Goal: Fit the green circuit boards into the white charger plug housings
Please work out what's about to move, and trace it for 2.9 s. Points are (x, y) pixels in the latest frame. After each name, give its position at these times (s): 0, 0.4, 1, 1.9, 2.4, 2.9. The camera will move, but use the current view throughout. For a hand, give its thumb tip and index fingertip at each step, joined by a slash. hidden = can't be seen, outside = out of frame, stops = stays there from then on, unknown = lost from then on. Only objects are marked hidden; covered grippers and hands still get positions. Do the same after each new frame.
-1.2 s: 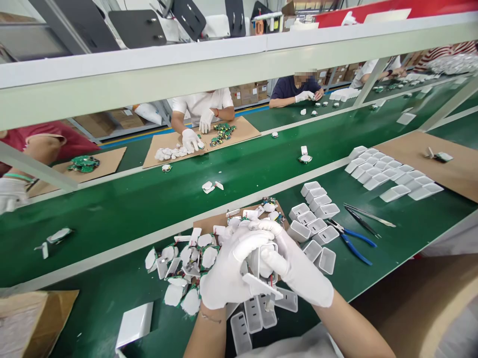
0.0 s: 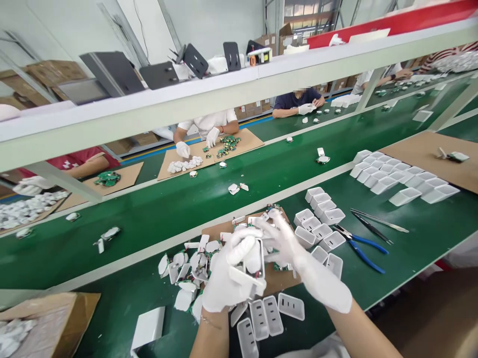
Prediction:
white charger housing with circuit board: (252, 259) (234, 224) (223, 214) (218, 194) stops
green circuit board with white cover: (234, 189) (234, 189) (234, 189) (258, 177) (310, 245) (424, 264)
left hand: (265, 275)/(257, 237) (216, 205)/(229, 205) (216, 204)/(220, 203) (209, 194)/(206, 191) (291, 228)/(288, 222) (310, 233)/(310, 228)
right hand: (281, 251)/(270, 210) (315, 230)/(290, 208) (294, 226)/(283, 217) (251, 177)/(251, 180) (307, 212)/(284, 213) (405, 251)/(373, 233)

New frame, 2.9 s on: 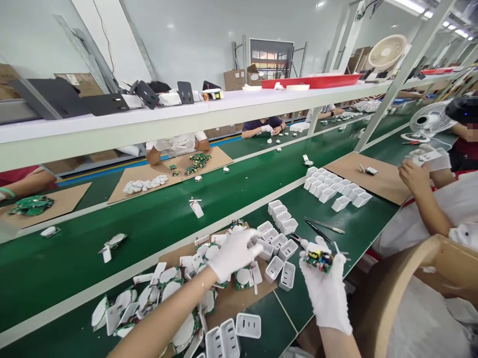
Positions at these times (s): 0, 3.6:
green circuit board with white cover: (318, 259) (3, 286)
white charger plug housing: (264, 249) (177, 273)
left hand: (263, 246)/(265, 242) (199, 287)/(194, 242)
right hand: (330, 251)/(313, 239) (217, 286)/(222, 240)

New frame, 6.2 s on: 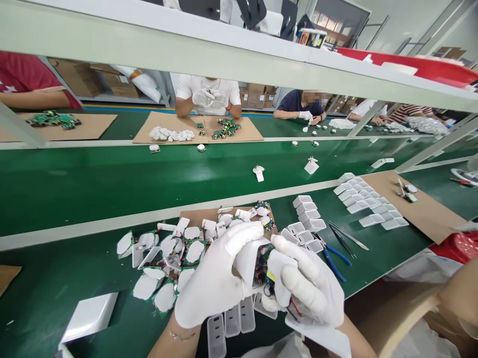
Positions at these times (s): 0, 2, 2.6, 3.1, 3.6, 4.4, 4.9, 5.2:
green circuit board with white cover: hidden (287, 268) (292, 275) (291, 272) (294, 268) (295, 276) (286, 269) (282, 264)
white charger plug housing: (249, 263) (257, 264) (263, 272) (264, 269) (265, 267) (285, 274) (279, 267) (275, 262)
left hand: (262, 270)/(264, 229) (261, 263)/(271, 231) (278, 282)/(276, 238) (274, 278)/(277, 236) (272, 273)/(281, 236) (285, 273)/(299, 252) (273, 263)/(292, 243) (269, 266)/(287, 241)

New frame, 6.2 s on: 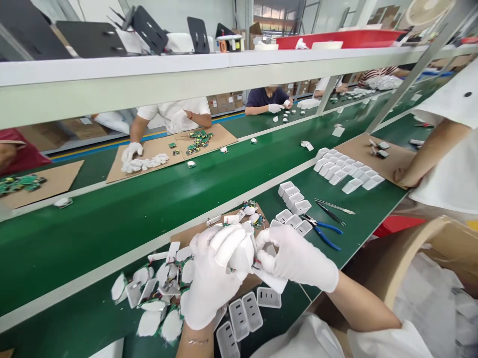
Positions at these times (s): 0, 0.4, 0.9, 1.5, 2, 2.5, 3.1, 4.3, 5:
green circuit board with white cover: (250, 253) (254, 248) (257, 253) (257, 257) (250, 244) (250, 240) (253, 246) (259, 246) (252, 253)
white charger plug housing: (243, 254) (247, 250) (250, 255) (252, 257) (249, 244) (245, 241) (250, 247) (257, 246) (240, 242)
left hand: (233, 248)/(247, 232) (236, 245)/(250, 229) (243, 252)/(254, 231) (242, 250)/(250, 232) (243, 247)/(247, 221) (233, 244)/(249, 226) (245, 248)/(254, 226) (244, 250)/(256, 226) (219, 225)/(246, 217)
right hand: (268, 253)/(262, 260) (267, 247)/(263, 254) (266, 239)/(265, 243) (256, 284)/(236, 222) (272, 232)/(259, 222) (265, 243)/(262, 250) (249, 248)/(243, 207) (251, 264)/(250, 212) (257, 259)/(258, 218)

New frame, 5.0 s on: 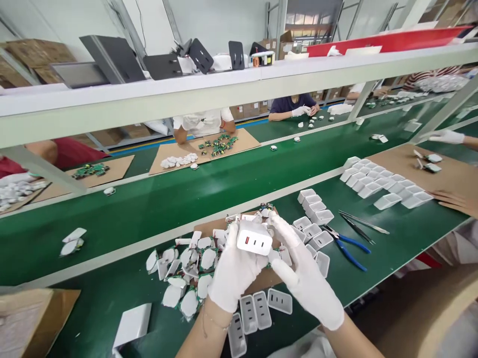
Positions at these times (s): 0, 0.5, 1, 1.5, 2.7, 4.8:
green circuit board with white cover: (266, 250) (260, 255) (264, 264) (268, 262) (253, 273) (236, 189)
white charger plug housing: (254, 239) (260, 257) (264, 266) (268, 264) (252, 275) (237, 193)
green circuit board with white cover: (71, 247) (71, 247) (71, 247) (71, 247) (71, 247) (449, 263)
white charger plug housing: hidden hidden (294, 236) (294, 236) (294, 236) (287, 260)
left hand: (236, 220)/(261, 217) (253, 264)/(258, 230) (264, 274)/(266, 238) (260, 271)/(269, 240) (268, 297)/(263, 253) (302, 246)/(301, 255)
right hand: (269, 256)/(273, 218) (280, 238)/(259, 222) (273, 242)/(254, 225) (276, 249)/(260, 231) (255, 270)/(247, 256) (368, 258)/(344, 235)

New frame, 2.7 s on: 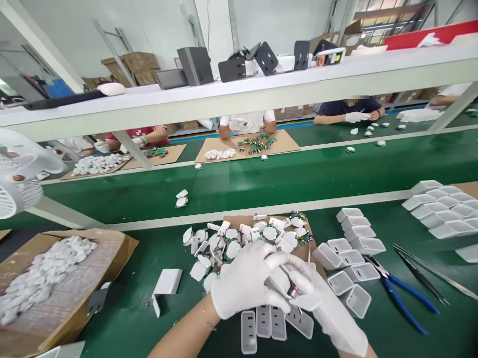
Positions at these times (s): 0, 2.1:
green circuit board with white cover: (280, 279) (272, 190)
white charger plug housing: (278, 280) (273, 194)
green circuit board with white cover: (181, 202) outside
white charger plug housing: (326, 257) (315, 278)
left hand: (289, 308)/(291, 263) (339, 270)/(334, 279)
right hand: (280, 276)/(273, 260) (441, 319)/(401, 275)

